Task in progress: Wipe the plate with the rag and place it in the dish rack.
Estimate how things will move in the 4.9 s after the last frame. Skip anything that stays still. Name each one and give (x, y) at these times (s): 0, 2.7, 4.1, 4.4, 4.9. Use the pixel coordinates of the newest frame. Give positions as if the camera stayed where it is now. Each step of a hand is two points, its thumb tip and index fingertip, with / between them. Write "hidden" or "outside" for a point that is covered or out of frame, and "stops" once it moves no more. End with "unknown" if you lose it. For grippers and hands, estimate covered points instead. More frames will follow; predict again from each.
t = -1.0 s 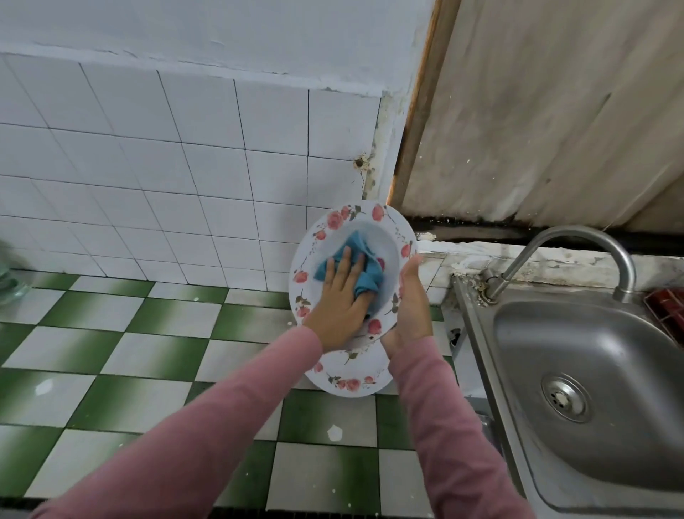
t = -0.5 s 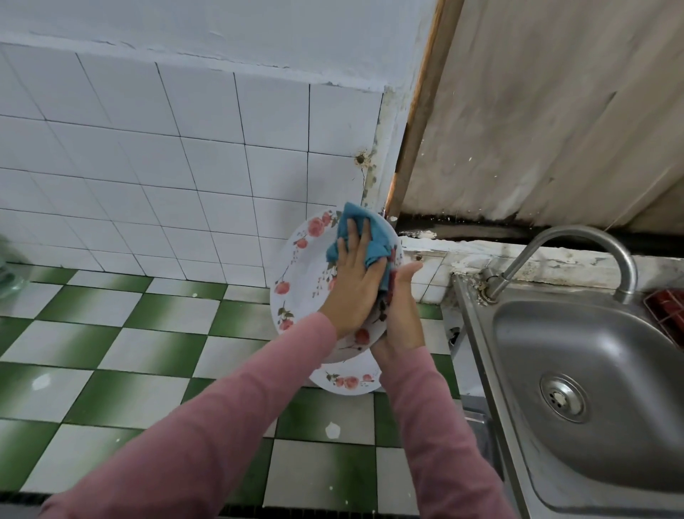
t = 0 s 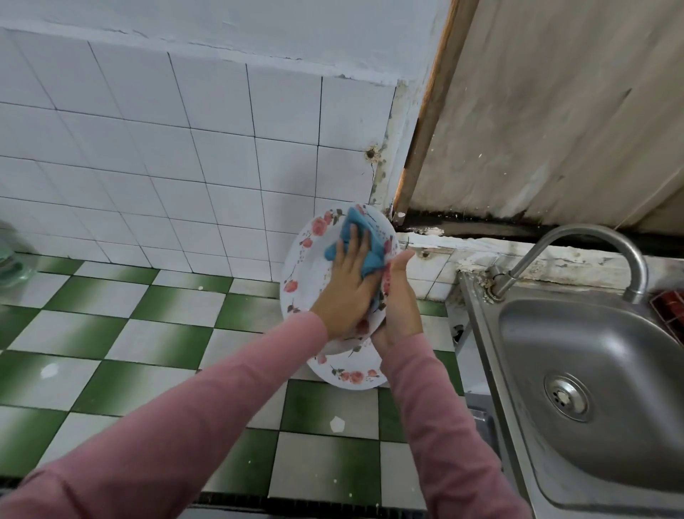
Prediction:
blue rag: (360, 242) (335, 269) (338, 275) (339, 263) (340, 274)
deep rose-patterned plate: (338, 278) (362, 285) (366, 299) (356, 304) (352, 318)
left hand: (385, 267)/(376, 227) (349, 286)/(341, 250) (354, 284)/(354, 279) (349, 255)/(346, 254) (356, 284)/(345, 259)
right hand: (404, 245)/(365, 245) (415, 256)/(364, 256) (408, 283)/(390, 280) (377, 286)/(352, 286) (379, 293)/(352, 294)

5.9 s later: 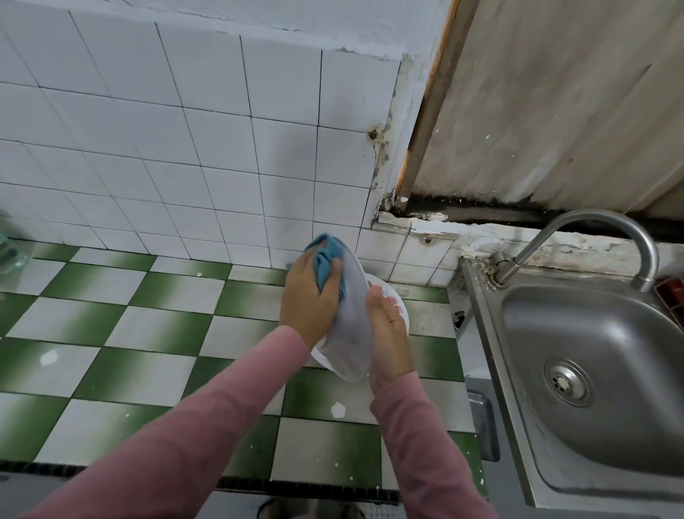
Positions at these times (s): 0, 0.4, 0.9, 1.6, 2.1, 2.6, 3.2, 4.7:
blue rag: (324, 263) (307, 270) (363, 293) (330, 301) (361, 282) (294, 248) (321, 266) (332, 314)
deep rose-patterned plate: (346, 310) (350, 294) (352, 288) (384, 265) (369, 274) (365, 280) (335, 278) (355, 291)
left hand: (335, 260)/(333, 253) (307, 253)/(312, 263) (374, 324)/(381, 277) (335, 279)/(339, 288) (370, 309)/(380, 272) (319, 252)/(311, 244) (358, 281)/(329, 238) (336, 327)/(348, 316)
right hand: (370, 280)/(346, 283) (409, 292)/(378, 280) (414, 287)/(378, 272) (438, 261)/(410, 249) (414, 250)/(372, 256) (418, 282)/(404, 289) (402, 262)/(361, 263) (415, 269)/(387, 275)

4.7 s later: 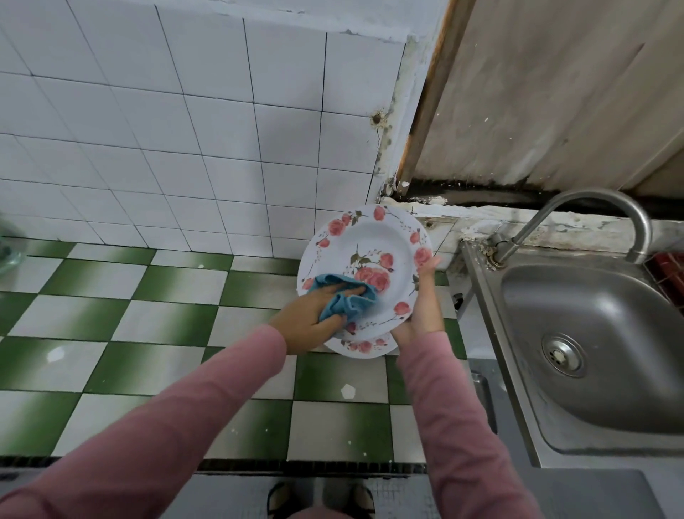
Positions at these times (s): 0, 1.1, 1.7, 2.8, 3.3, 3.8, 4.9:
blue rag: (344, 297) outside outside outside outside outside outside
deep rose-patterned plate: (366, 274) outside outside outside outside outside hidden
left hand: (349, 310)/(359, 299) outside outside outside outside outside outside
right hand: (426, 249)/(395, 258) outside outside outside outside outside outside

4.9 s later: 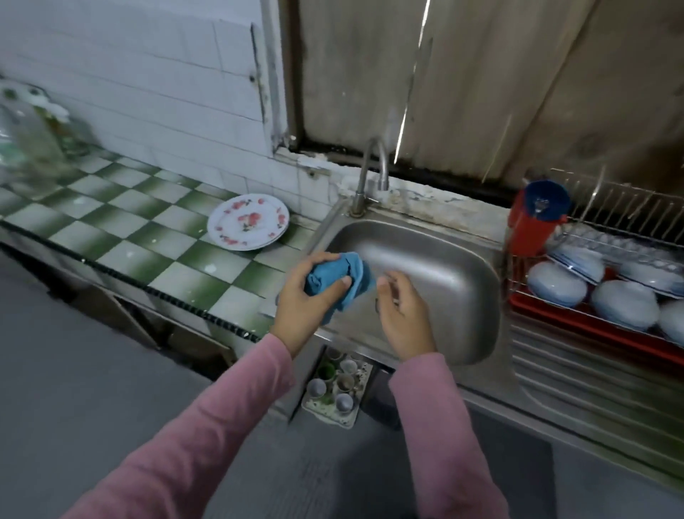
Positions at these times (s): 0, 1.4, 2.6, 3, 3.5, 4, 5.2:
blue rag: (339, 280) (173, 213) (176, 196) (174, 194) (170, 194) (173, 189) (181, 186)
left hand: (348, 280)/(337, 260) (177, 213)/(174, 205) (177, 197)/(179, 189) (176, 195)/(178, 185) (173, 195)/(172, 184) (175, 190)/(175, 181) (177, 179)/(177, 182)
right hand: (379, 277)/(380, 266) (251, 235)/(263, 240) (258, 241)/(273, 259) (234, 241)/(259, 247) (243, 239)/(261, 248) (254, 245)/(262, 245) (264, 196)/(265, 205)

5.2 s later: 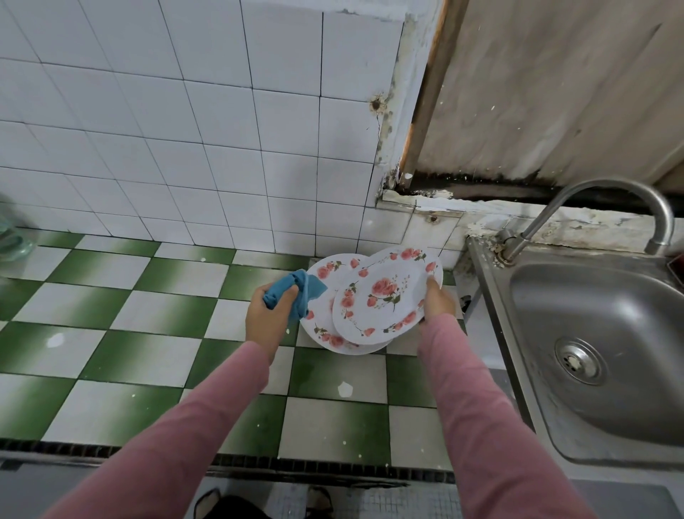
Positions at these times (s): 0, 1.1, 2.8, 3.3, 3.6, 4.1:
blue rag: (296, 292) (298, 286) (329, 257) (338, 239) (374, 258) (365, 247)
flat rose-patterned plate: (388, 295) (385, 262) (359, 273) (344, 273) (346, 275) (341, 271)
left hand: (292, 286)/(280, 285) (289, 282)/(288, 279) (355, 256)/(324, 231) (358, 233)/(335, 209) (390, 264)/(386, 225) (382, 251)/(366, 209)
right hand: (428, 277)/(417, 284) (415, 269)/(411, 256) (423, 267)/(381, 254) (420, 266)/(370, 253) (423, 261)/(376, 253) (409, 249)/(370, 250)

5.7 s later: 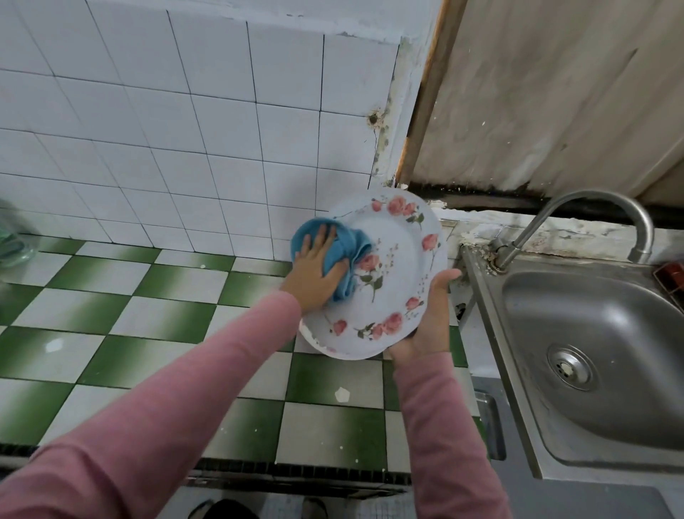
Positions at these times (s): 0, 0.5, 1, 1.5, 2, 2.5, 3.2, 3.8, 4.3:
blue rag: (331, 254) (354, 248) (370, 307) (357, 268) (277, 236) (365, 247) (374, 241) (325, 237) (375, 257)
flat rose-patterned plate: hidden (350, 286) (374, 278) (386, 263) (368, 264) (343, 271) (352, 271) (368, 256) (363, 255)
left hand: (345, 260)/(333, 228) (371, 252)/(359, 222) (391, 365)/(382, 279) (367, 283)/(362, 258) (297, 233)/(289, 230) (373, 235)/(372, 208) (387, 253)/(376, 213) (331, 227)/(331, 227) (390, 266)/(378, 222)

